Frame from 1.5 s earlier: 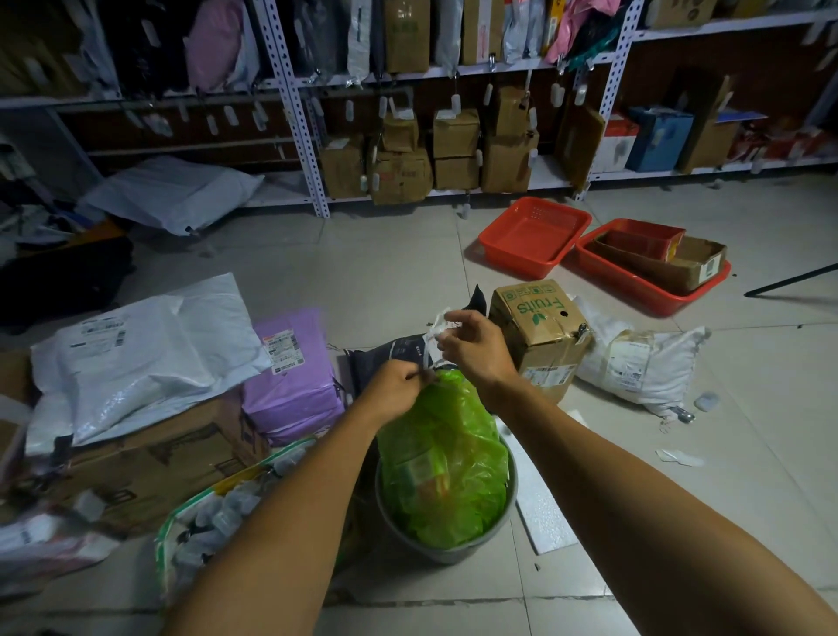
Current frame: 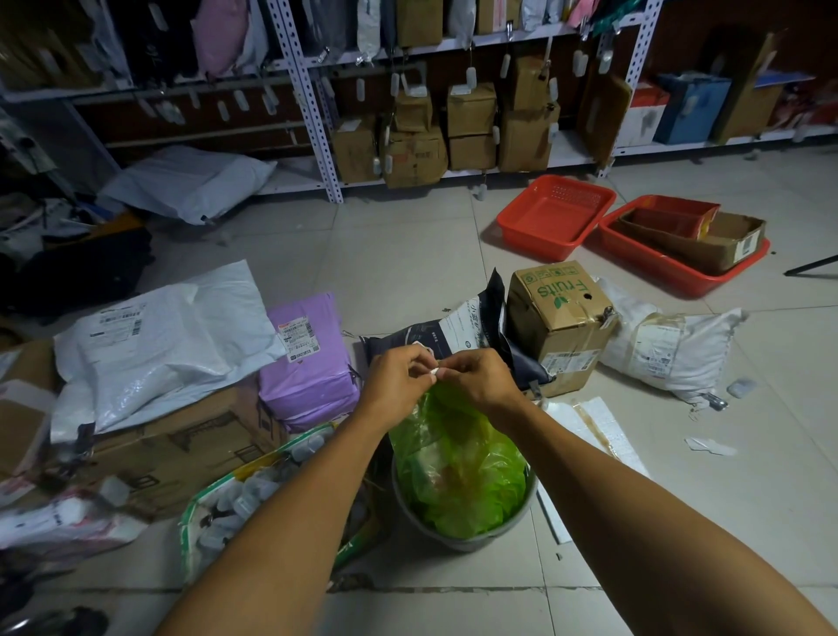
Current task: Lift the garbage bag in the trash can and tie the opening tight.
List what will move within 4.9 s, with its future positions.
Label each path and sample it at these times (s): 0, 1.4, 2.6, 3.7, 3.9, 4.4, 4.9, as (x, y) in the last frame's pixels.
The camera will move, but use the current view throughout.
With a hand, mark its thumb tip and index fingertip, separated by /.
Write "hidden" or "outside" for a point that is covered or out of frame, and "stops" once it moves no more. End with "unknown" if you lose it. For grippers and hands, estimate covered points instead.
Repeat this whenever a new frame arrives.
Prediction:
left hand: (436, 377)/(436, 367) (426, 381)/(438, 380) (405, 382)/(406, 382) (382, 435)/(382, 431) (390, 462)/(399, 442) (396, 477)/(405, 452) (385, 478)/(397, 448)
right hand: (436, 369)/(435, 370) (439, 382)/(440, 386) (481, 378)/(468, 379) (444, 387)/(437, 380) (446, 375)/(442, 365) (449, 382)/(438, 377) (453, 363)/(440, 357)

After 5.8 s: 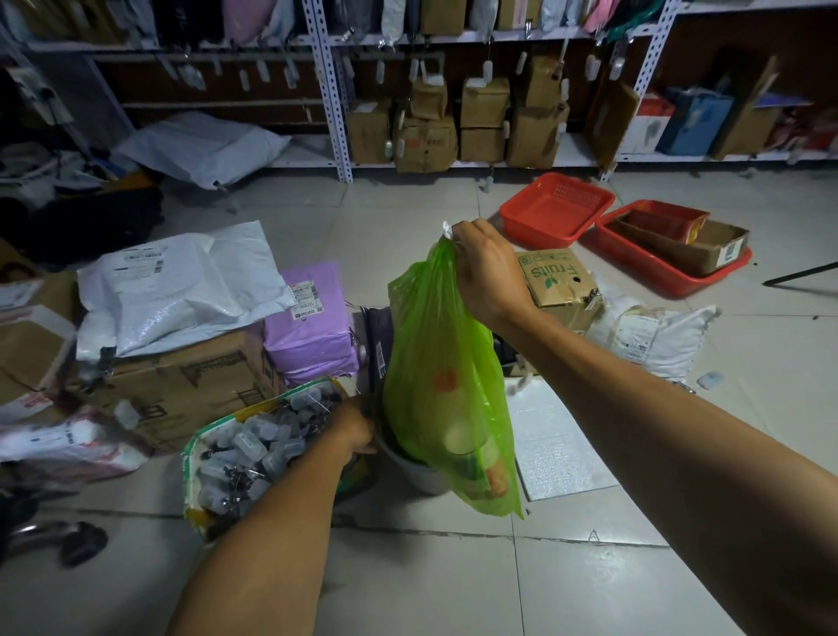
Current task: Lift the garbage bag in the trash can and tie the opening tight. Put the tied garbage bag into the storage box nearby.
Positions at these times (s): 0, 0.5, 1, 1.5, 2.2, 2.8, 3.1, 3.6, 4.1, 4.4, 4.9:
filled green garbage bag: (445, 380) (447, 365) (505, 108) hidden hidden hidden hidden hidden hidden hidden hidden
left hand: (373, 412)/(380, 399) (356, 391)/(354, 376) (303, 116)/(309, 112) unknown
right hand: (462, 246)/(451, 247) (467, 212)/(452, 220) outside unknown

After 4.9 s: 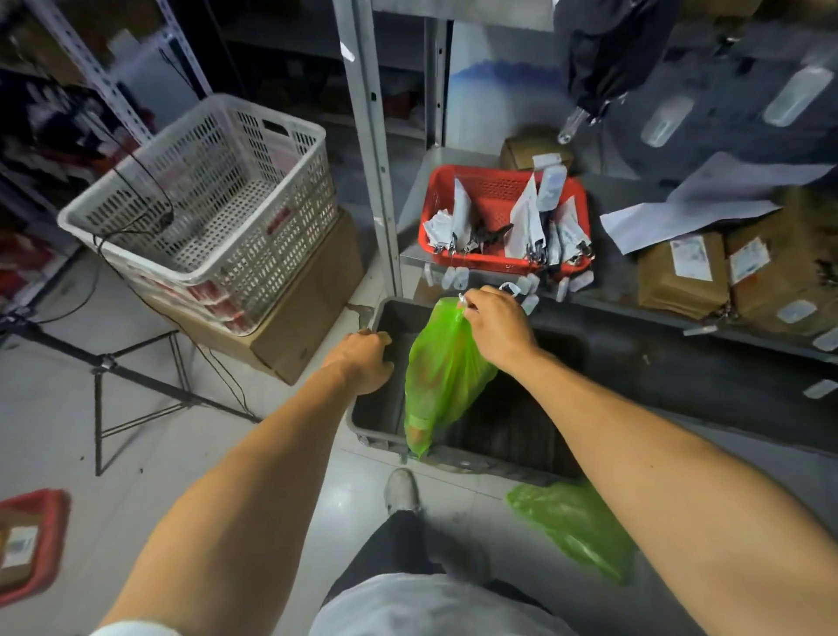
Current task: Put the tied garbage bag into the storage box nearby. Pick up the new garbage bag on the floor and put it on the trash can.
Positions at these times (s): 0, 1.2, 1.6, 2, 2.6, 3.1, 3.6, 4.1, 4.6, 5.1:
filled green garbage bag: (445, 370) (406, 380) (409, 379) (474, 385) stops
left hand: (389, 362)/(385, 340) (364, 343)/(362, 333) (374, 335)/(373, 323) (389, 301)/(388, 293) (472, 329)/(472, 302) (642, 469)/(632, 437) (770, 547)/(760, 500) (763, 519)/(752, 490) (684, 526)/(679, 507) (626, 522)/(627, 502)
right hand: (471, 308)/(468, 311) (405, 332)/(406, 334) (414, 341)/(412, 338) (445, 313)/(447, 299) (530, 348)/(553, 313) (712, 519)/(744, 477) outside (824, 586)/outside (718, 577)/(726, 565) (644, 570)/(654, 553)

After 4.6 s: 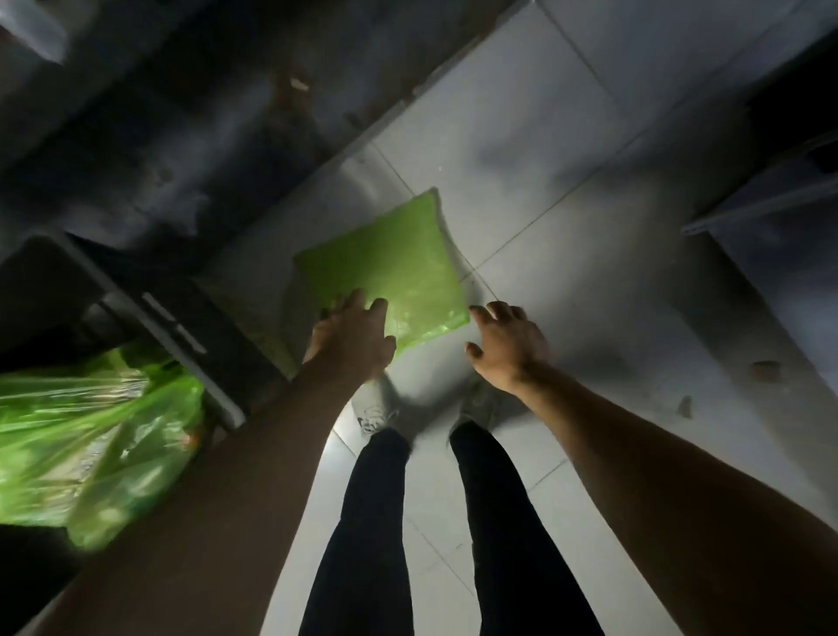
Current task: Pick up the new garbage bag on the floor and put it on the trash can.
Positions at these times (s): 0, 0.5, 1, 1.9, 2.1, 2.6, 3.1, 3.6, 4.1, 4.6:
empty green garbage bag: (386, 273) (386, 273) (385, 275) (451, 260) (487, 234) outside outside (24, 574) outside outside
left hand: (392, 334)/(380, 307) (406, 318)/(395, 293) (401, 318)/(391, 294) (401, 261)/(375, 203) (348, 211)/(280, 40) unknown
right hand: (468, 341)/(473, 307) (458, 333)/(457, 303) (459, 318)/(453, 307) (531, 200)/(526, 199) (672, 108)/(656, 100) unknown

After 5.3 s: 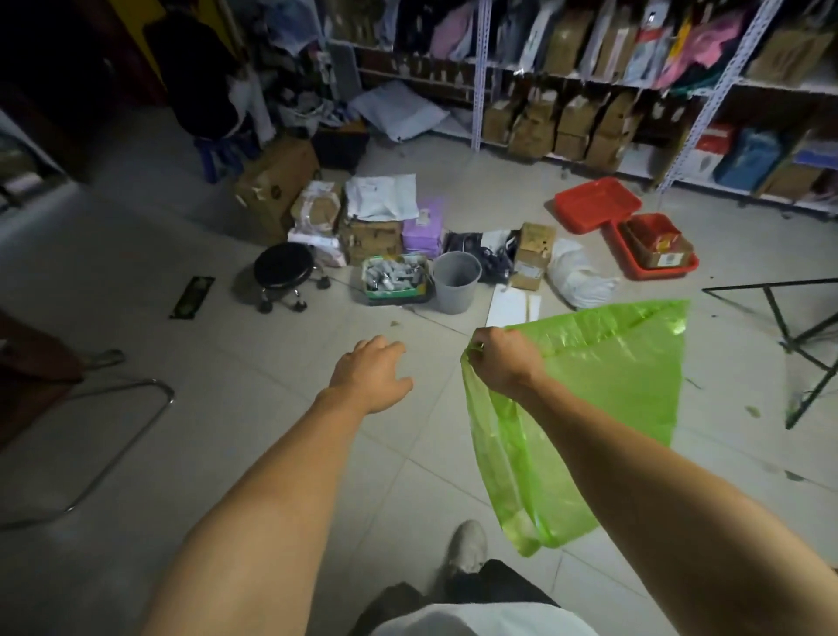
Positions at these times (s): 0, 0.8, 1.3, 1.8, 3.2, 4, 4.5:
empty green garbage bag: (583, 407) (478, 265) (463, 217) (447, 188) (410, 153) (418, 164) (425, 171)
left hand: (412, 377)/(402, 345) (375, 245)/(373, 233) (384, 206)/(385, 199) (410, 175)/(412, 172) (411, 130)/(406, 134) (398, 133)/(395, 143) (420, 154)/(417, 156)
right hand: (475, 352)/(477, 351) (433, 234)/(436, 239) (434, 196)/(438, 204) (443, 170)/(443, 176) (455, 130)/(458, 141) (460, 153)/(457, 153) (451, 162)/(453, 168)

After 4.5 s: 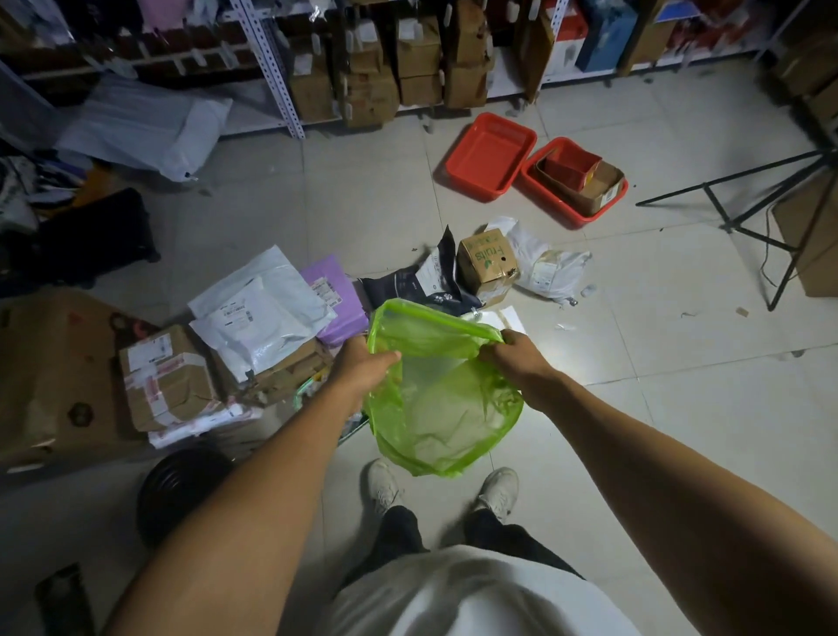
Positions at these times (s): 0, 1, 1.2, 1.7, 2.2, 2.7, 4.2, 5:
empty green garbage bag: (439, 387) (435, 351) (431, 356) (425, 359) (418, 351) (419, 356) (428, 364) (429, 367)
left hand: (401, 354)/(391, 353) (410, 340)/(416, 340) (408, 342)/(413, 342) (401, 332)/(405, 338) (411, 329)/(397, 318) (406, 340)/(397, 335) (415, 342)/(402, 343) (396, 341)/(403, 341)
right hand: (482, 356)/(481, 354) (450, 341)/(448, 342) (446, 343)/(445, 344) (436, 342)/(439, 349) (424, 335)/(424, 337) (421, 339)/(422, 342) (443, 341)/(450, 337) (456, 335)/(459, 335)

